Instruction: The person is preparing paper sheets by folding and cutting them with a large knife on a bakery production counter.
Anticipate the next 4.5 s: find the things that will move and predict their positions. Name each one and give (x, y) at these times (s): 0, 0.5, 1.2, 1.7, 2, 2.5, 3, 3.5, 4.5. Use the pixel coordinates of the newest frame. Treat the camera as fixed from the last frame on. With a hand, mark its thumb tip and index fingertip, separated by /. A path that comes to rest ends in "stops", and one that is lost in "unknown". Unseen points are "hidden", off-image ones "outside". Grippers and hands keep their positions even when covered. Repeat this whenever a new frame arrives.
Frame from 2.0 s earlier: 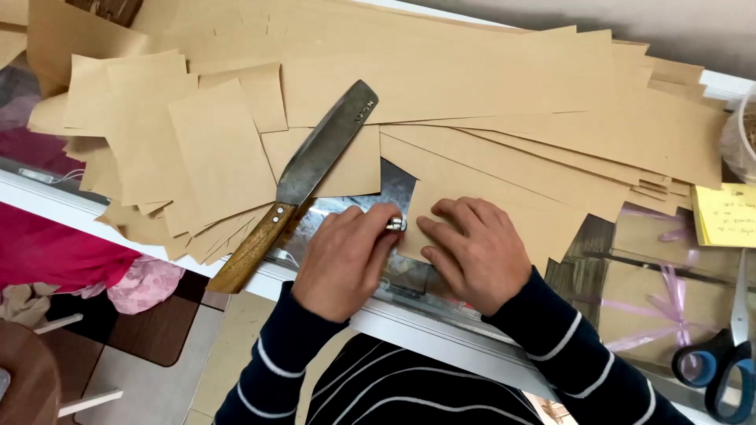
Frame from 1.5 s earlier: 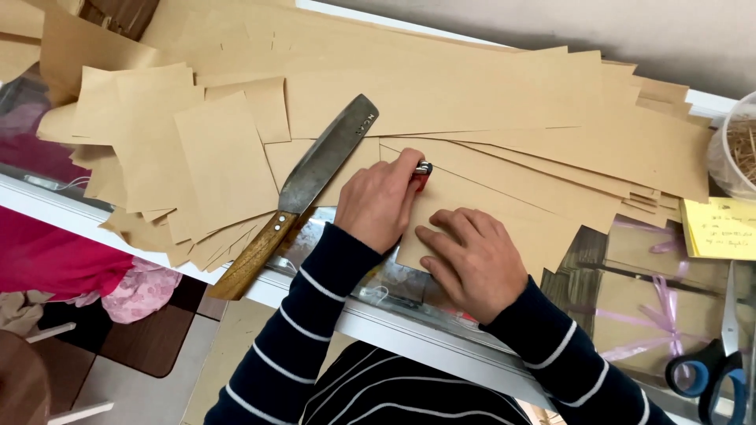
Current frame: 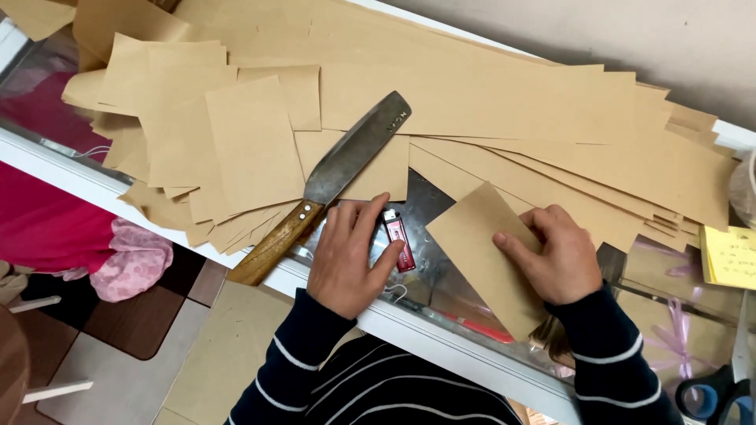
large knife with wooden handle: (321, 187) (321, 187) (325, 185) (328, 181) (336, 206) (339, 216) (339, 217) (341, 218) (420, 216)
small folded brown paper: (496, 260) (471, 257) (497, 238) (524, 222) (521, 225) (526, 227) (526, 227) (523, 229) (497, 245)
left hand: (399, 244)/(387, 197) (424, 233)/(424, 237) (330, 219)/(306, 189) (333, 214)/(296, 157) (333, 236)/(311, 209) (335, 247)/(312, 221) (337, 246)/(314, 221) (338, 246)/(314, 222) (419, 240)/(393, 215)
right hand: (496, 237)/(518, 231) (474, 261)/(481, 270) (488, 243)/(489, 246) (531, 222)/(511, 218) (529, 225)/(505, 224) (538, 224)/(517, 224) (539, 224)/(517, 224) (537, 226)/(517, 223) (504, 248)/(490, 246)

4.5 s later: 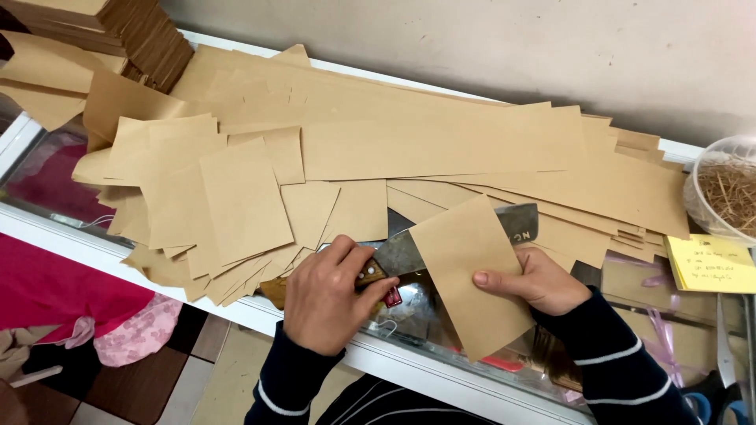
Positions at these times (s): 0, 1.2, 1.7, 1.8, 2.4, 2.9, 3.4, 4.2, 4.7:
large knife with wooden handle: (397, 256) (375, 270) (359, 268) (361, 270) (382, 267) (402, 266) (355, 270) (346, 271) (396, 267)
left hand: (396, 280)/(370, 258) (375, 295)/(347, 274) (358, 296)/(332, 272) (362, 297)/(334, 271) (380, 293)/(355, 266) (399, 291)/(375, 267) (353, 297)/(329, 270) (344, 296)/(321, 271) (398, 289)/(370, 267)
right hand: (478, 280)/(468, 277) (475, 284)/(465, 286) (481, 281)/(470, 281) (479, 282)/(468, 280) (477, 285)/(469, 291) (478, 284)/(469, 291) (485, 279)/(474, 280) (483, 283)/(470, 282) (473, 290)/(463, 294)

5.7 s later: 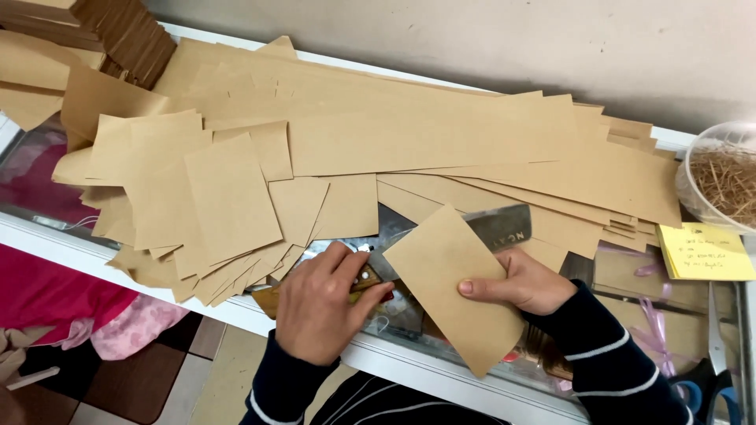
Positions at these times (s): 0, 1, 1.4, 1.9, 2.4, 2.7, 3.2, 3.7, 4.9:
large knife with wooden handle: (385, 264) (383, 259) (349, 262) (344, 262) (339, 260) (334, 261) (329, 262) (283, 235) (312, 257)
small folded brown paper: (457, 288) (458, 294) (458, 296) (458, 295) (461, 294) (461, 295) (462, 296) (464, 296) (470, 248)
left hand: (390, 286)/(364, 261) (383, 285)/(356, 263) (349, 287)/(322, 264) (342, 288)/(318, 262) (336, 287)/(312, 259) (331, 288)/(308, 257) (326, 289)/(303, 258) (290, 274)/(255, 249) (311, 283)/(288, 263)
right hand: (465, 289)/(451, 288) (466, 295)/(452, 294) (464, 293)/(455, 294) (466, 293)/(456, 295) (467, 292)/(460, 296) (467, 293)/(456, 294) (468, 294)/(454, 294) (470, 296)/(458, 296) (486, 240)/(464, 239)

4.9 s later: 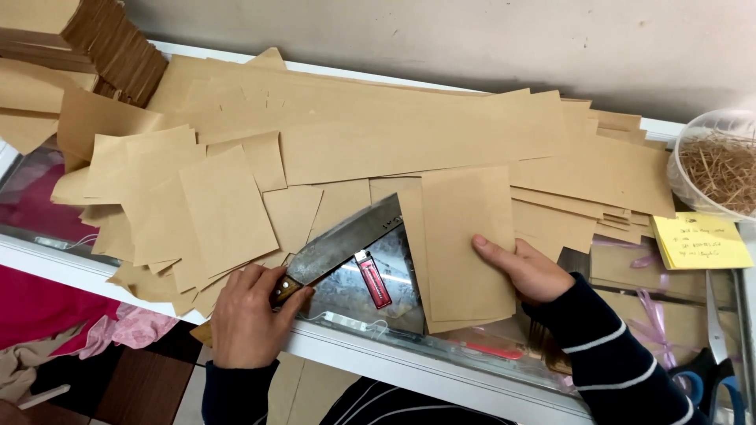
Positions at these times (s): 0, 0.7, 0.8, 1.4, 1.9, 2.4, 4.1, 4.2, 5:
small folded brown paper: (463, 248) (447, 254) (435, 252) (179, 213) stops
long brown paper strip: (354, 149) (354, 149) (354, 149) (354, 149) (354, 149) (354, 149) hidden hidden (536, 263)
left hand: (308, 291)/(285, 271) (413, 300)/(381, 238) (394, 295)/(373, 237) (180, 255)/(115, 237) (303, 292)/(267, 249) (302, 290)/(270, 254) (378, 301)/(373, 285) (394, 305)/(389, 282) (340, 115)/(367, 128)
right hand: (479, 240)/(459, 239) (473, 256)/(443, 252) (454, 290)/(429, 271) (449, 296)/(437, 292) (498, 209)/(484, 217) (528, 126)/(561, 116) unknown

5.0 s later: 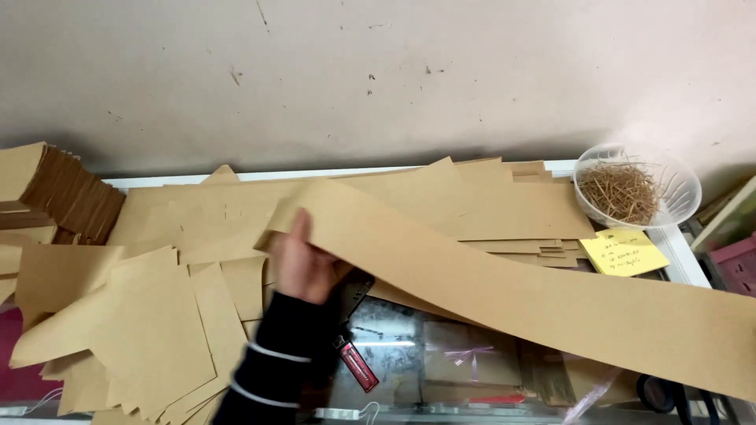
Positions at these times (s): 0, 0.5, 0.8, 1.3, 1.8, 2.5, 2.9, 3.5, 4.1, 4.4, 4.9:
long brown paper strip: (508, 293) (283, 294) (381, 316) (393, 331) (394, 335) (395, 335) (395, 334) (395, 336) (396, 335) (397, 334) (422, 330)
left hand: (302, 205)/(329, 210) (232, 262)/(225, 241) (394, 345)/(407, 299) (446, 366)/(441, 327) (444, 361)/(441, 327) (446, 361)/(443, 329) (449, 360)/(444, 329) (448, 360)/(443, 330) (448, 361)/(443, 330) (448, 361)/(443, 330) (458, 366)/(450, 333)

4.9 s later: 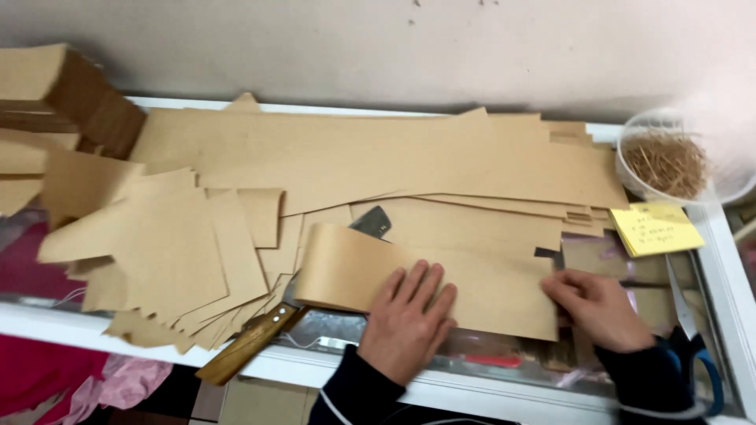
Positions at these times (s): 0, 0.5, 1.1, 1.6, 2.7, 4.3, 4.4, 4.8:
long brown paper strip: (425, 281) (553, 293) (550, 287) (553, 287) (536, 295) hidden hidden hidden
left hand: (456, 319)/(453, 287) (504, 330)/(490, 287) (455, 320)/(445, 281) (443, 318)/(439, 278) (429, 318)/(423, 280) (393, 298)/(393, 274) (385, 294)/(385, 277) unknown
right hand: (544, 283)/(543, 299) (672, 270)/(672, 284) (648, 260)/(648, 265) (656, 263)/(655, 274) (610, 243)/(604, 234) unknown

